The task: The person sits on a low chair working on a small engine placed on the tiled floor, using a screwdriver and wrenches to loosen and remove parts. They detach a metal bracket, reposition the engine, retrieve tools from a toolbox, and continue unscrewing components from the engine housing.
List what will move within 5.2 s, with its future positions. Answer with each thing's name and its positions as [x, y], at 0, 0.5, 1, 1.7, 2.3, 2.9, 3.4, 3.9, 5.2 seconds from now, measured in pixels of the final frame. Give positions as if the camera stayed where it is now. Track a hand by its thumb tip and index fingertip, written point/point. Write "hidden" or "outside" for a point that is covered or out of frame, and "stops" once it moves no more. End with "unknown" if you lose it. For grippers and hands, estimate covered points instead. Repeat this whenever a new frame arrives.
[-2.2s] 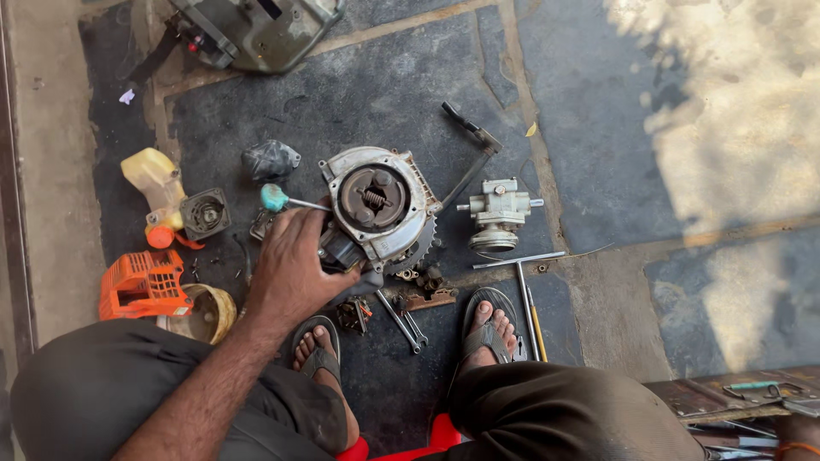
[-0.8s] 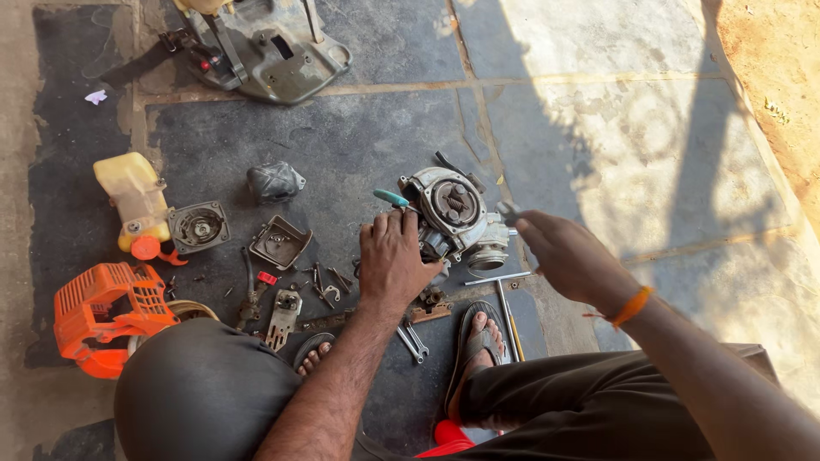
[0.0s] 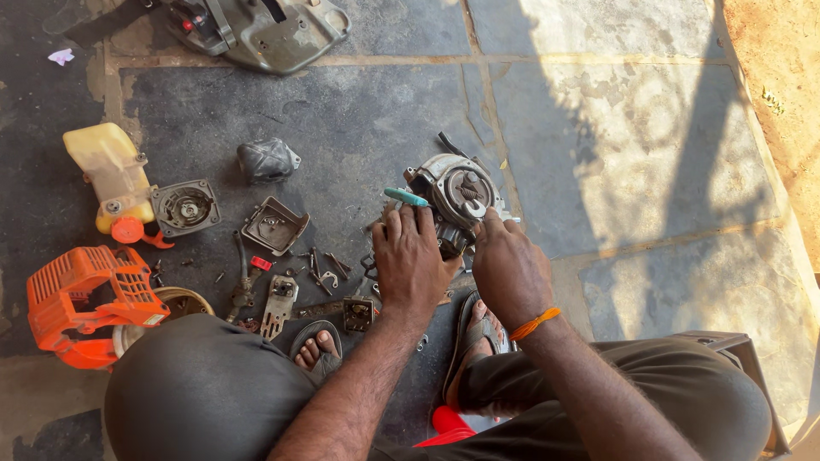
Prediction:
teal-handled screwdriver: [410, 199] [411, 207] [409, 206] [407, 205] [407, 206] [411, 214] [405, 220] [416, 225] [409, 212]
silver open-ended wrench: [483, 224] [478, 223] [496, 208] [476, 224] [474, 221] [479, 222] [475, 223] [484, 225] [478, 213]
right hand: [478, 228]/[491, 216] [471, 230]/[487, 233] [499, 218]/[501, 212] [469, 225]/[487, 236] [470, 221]/[485, 235] [472, 223]/[492, 235] [467, 227]/[490, 235] [478, 232]/[497, 239] [475, 219]/[489, 215]

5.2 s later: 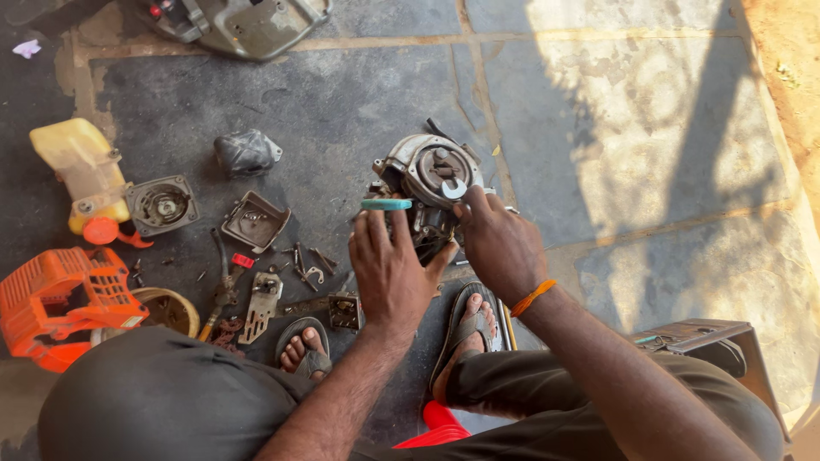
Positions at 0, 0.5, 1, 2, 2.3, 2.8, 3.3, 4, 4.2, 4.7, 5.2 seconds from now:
small gray metal engine: [430, 181] [433, 179] [429, 177] [432, 178] [431, 178] [427, 178] [417, 178] [417, 182] [421, 182] [415, 194] [428, 183]
teal-handled screwdriver: [389, 204] [390, 204] [379, 191] [376, 186] [373, 187] [365, 190] [352, 192] [351, 198] [356, 205] [346, 231] [362, 214]
silver open-ended wrench: [461, 204] [471, 211] [473, 213] [426, 219] [424, 218] [415, 219] [410, 220] [418, 212] [417, 215] [402, 240] [418, 220]
left hand: [455, 248]/[389, 200] [449, 248]/[389, 204] [432, 248]/[386, 190] [410, 218]/[389, 203] [411, 217]/[390, 201] [403, 220]/[392, 205] [388, 218]/[372, 209] [397, 226]/[376, 206] [401, 222]/[377, 200] [396, 234]/[371, 196] [394, 215]/[380, 194]
right hand: [457, 211]/[473, 206] [467, 204]/[468, 220] [478, 196]/[465, 225] [437, 206]/[400, 206] [434, 206]/[393, 213] [425, 207]/[398, 221] [426, 204]/[405, 229] [430, 206]/[418, 234] [427, 212]/[415, 238] [416, 234]/[396, 266] [432, 215]/[416, 241]

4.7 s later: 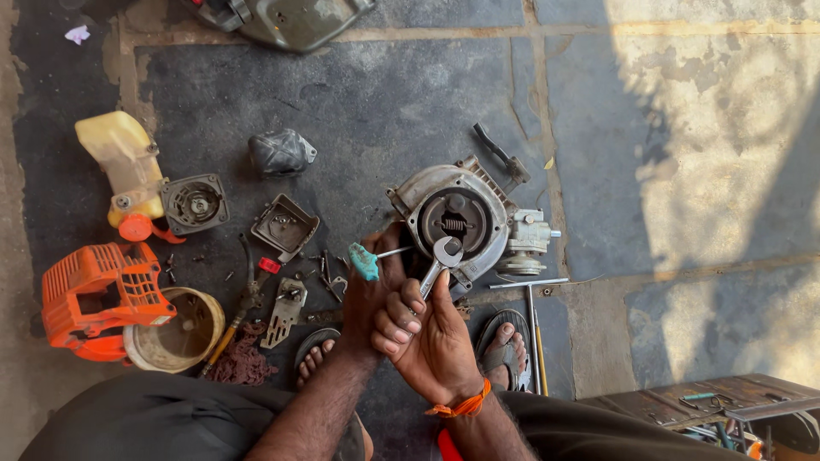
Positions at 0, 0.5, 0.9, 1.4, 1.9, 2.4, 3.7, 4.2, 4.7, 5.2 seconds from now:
small gray metal engine: [451, 224] [467, 211] [465, 208] [450, 213] [462, 208] [471, 194] [481, 196] [491, 211] stops
teal-handled screwdriver: [373, 259] [392, 239] [392, 242] [371, 244] [392, 232] [420, 219] [432, 220] [420, 217] [423, 213] [422, 210]
silver open-ended wrench: [430, 279] [451, 263] [452, 260] [462, 278] [532, 214] [515, 203] [521, 178] [538, 184] [626, 155] [492, 267]
left hand: [426, 266]/[403, 222] [426, 243]/[414, 219] [438, 246]/[415, 224] [450, 274]/[407, 220] [465, 281]/[410, 208] [483, 271]/[420, 196] [488, 273]/[434, 205] [469, 290]/[432, 220] [473, 280]/[433, 208] [469, 279]/[430, 209]
right hand: [448, 273]/[421, 311] [467, 256]/[446, 289] [470, 253]/[450, 294] [478, 257]/[464, 296] [536, 228]/[523, 239] [504, 202]/[518, 194] [509, 186]/[534, 198] [527, 200]/[555, 183] [571, 163]/[580, 180] [480, 242]/[472, 239]

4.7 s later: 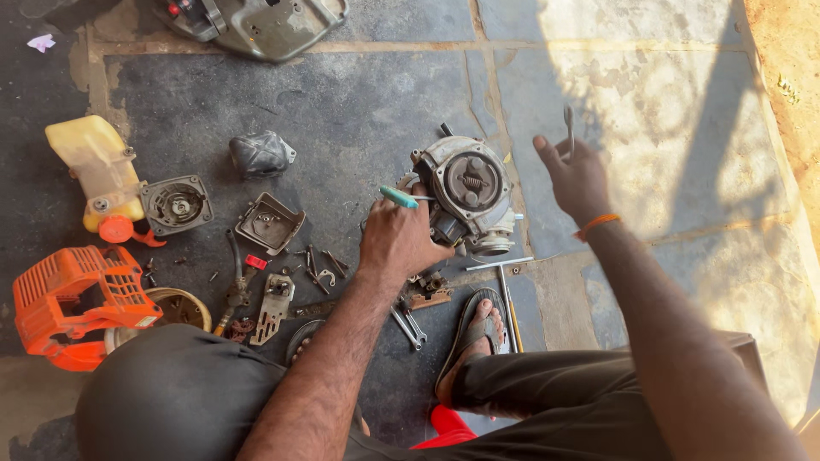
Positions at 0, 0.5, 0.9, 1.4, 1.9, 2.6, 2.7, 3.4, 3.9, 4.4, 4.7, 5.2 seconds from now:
small gray metal engine: [463, 191] [460, 191] [438, 201] [437, 196] [434, 197] [439, 198] stops
teal-handled screwdriver: [405, 197] [404, 195] [385, 217] [393, 223] [390, 227] [388, 214] [390, 213] [382, 212] [392, 212] [386, 215] stops
silver open-ended wrench: [570, 136] [468, 244] [488, 229] [514, 210] [476, 194] [478, 197] [480, 195] [481, 94] [559, 143] [470, 246] [445, 257] [452, 257]
left hand: [454, 254]/[413, 193] [450, 254]/[410, 194] [445, 263]/[389, 203] [461, 260]/[394, 209] [457, 266]/[391, 211] [448, 268]/[389, 202] [446, 268]/[390, 202] [439, 272]/[389, 203] [446, 268]/[394, 203] [441, 265]/[393, 205] [442, 266]/[392, 209] [452, 262]/[392, 204]
right hand: [528, 145]/[535, 161] [457, 221]/[448, 220] [433, 243]/[424, 234] [511, 201]/[499, 206] [467, 198]/[469, 178] [486, 226]/[483, 190] [493, 218]/[490, 193] [500, 105]/[500, 105] [665, 160]/[598, 153] [470, 267]/[450, 253] [448, 267]/[429, 271] [454, 264]/[431, 265]

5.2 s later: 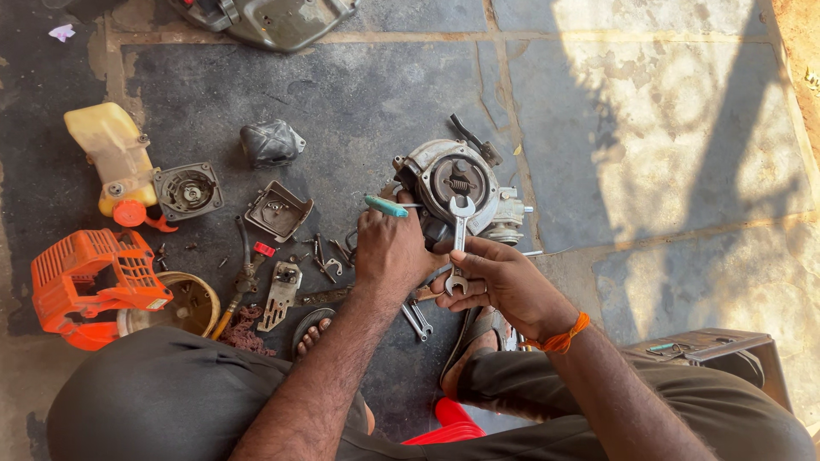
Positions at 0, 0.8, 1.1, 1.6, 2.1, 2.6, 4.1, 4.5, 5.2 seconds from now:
small gray metal engine: [448, 190] [447, 192] [447, 191] [445, 191] [436, 195] [428, 196] [441, 189] [438, 186] [451, 175]
teal-handled screwdriver: [392, 206] [386, 207] [384, 207] [383, 206] [372, 213] [362, 217] [373, 205] [378, 206] [404, 196]
silver open-ended wrench: [459, 245] [476, 235] [468, 245] [493, 225] [513, 217] [458, 326] [439, 334] stops
left hand: [459, 251]/[399, 192] [442, 261]/[397, 193] [443, 260]/[398, 193] [441, 262]/[397, 198] [439, 260]/[385, 196] [426, 263]/[381, 203] [434, 259]/[393, 214] [440, 254]/[399, 222] [465, 246]/[409, 193]
right hand: [460, 251]/[437, 253] [503, 244]/[484, 245] [473, 259]/[453, 252] [506, 231]/[489, 241] [505, 222]/[503, 214] [452, 300]/[466, 287] [467, 183]/[491, 157] [445, 214]/[456, 185] [460, 193]/[483, 187]

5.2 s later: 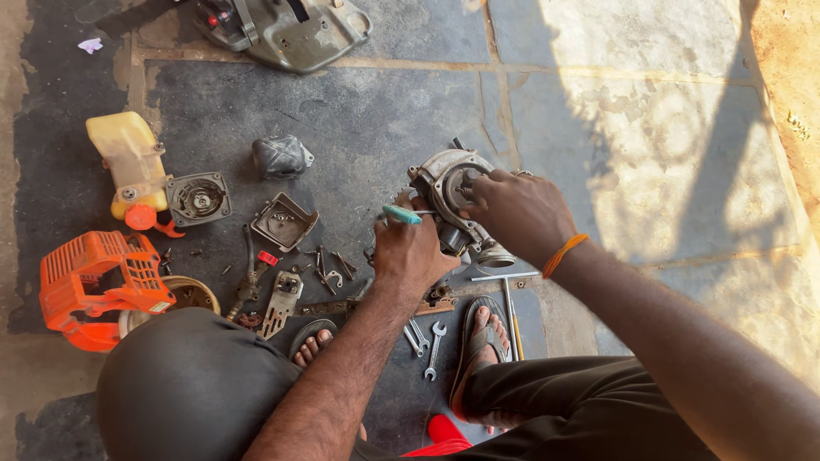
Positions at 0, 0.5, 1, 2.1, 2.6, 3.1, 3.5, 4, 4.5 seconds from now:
right hand: [462, 212]/[483, 208] [471, 208]/[473, 193] [466, 204]/[480, 194] [473, 209]/[483, 200] [470, 207]/[476, 196] [473, 208]/[472, 197] [469, 209]/[482, 199] stops

